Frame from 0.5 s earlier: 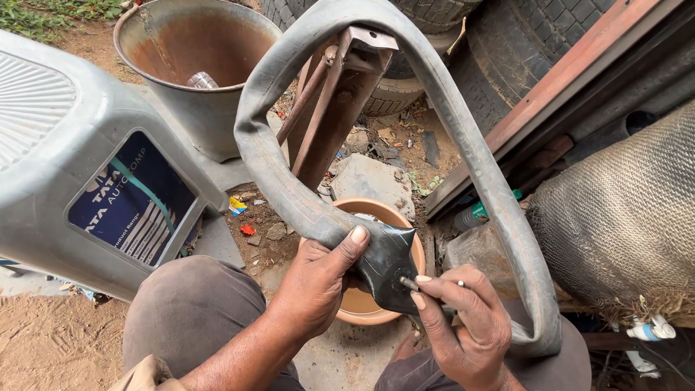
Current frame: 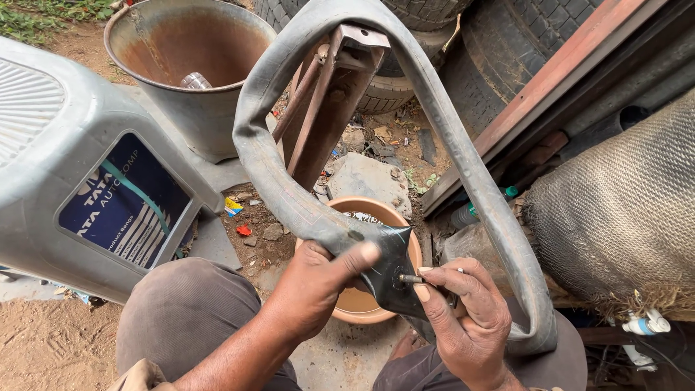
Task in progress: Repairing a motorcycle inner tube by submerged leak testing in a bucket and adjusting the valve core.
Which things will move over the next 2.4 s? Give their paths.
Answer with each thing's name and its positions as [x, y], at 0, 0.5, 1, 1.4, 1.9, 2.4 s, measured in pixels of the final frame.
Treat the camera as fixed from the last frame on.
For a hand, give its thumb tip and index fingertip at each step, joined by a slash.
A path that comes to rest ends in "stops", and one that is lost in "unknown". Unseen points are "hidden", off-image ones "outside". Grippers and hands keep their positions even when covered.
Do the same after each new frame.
left hand: [370, 251]/[379, 246] [378, 271]/[378, 242] [378, 272]/[378, 242] [377, 271]/[378, 244] [373, 269]/[376, 241] [374, 266]/[383, 253]
right hand: [422, 290]/[427, 275] [413, 293]/[418, 278] [414, 296]/[416, 279] [413, 295]/[416, 277] [422, 275]/[414, 264] [407, 294]/[420, 297]

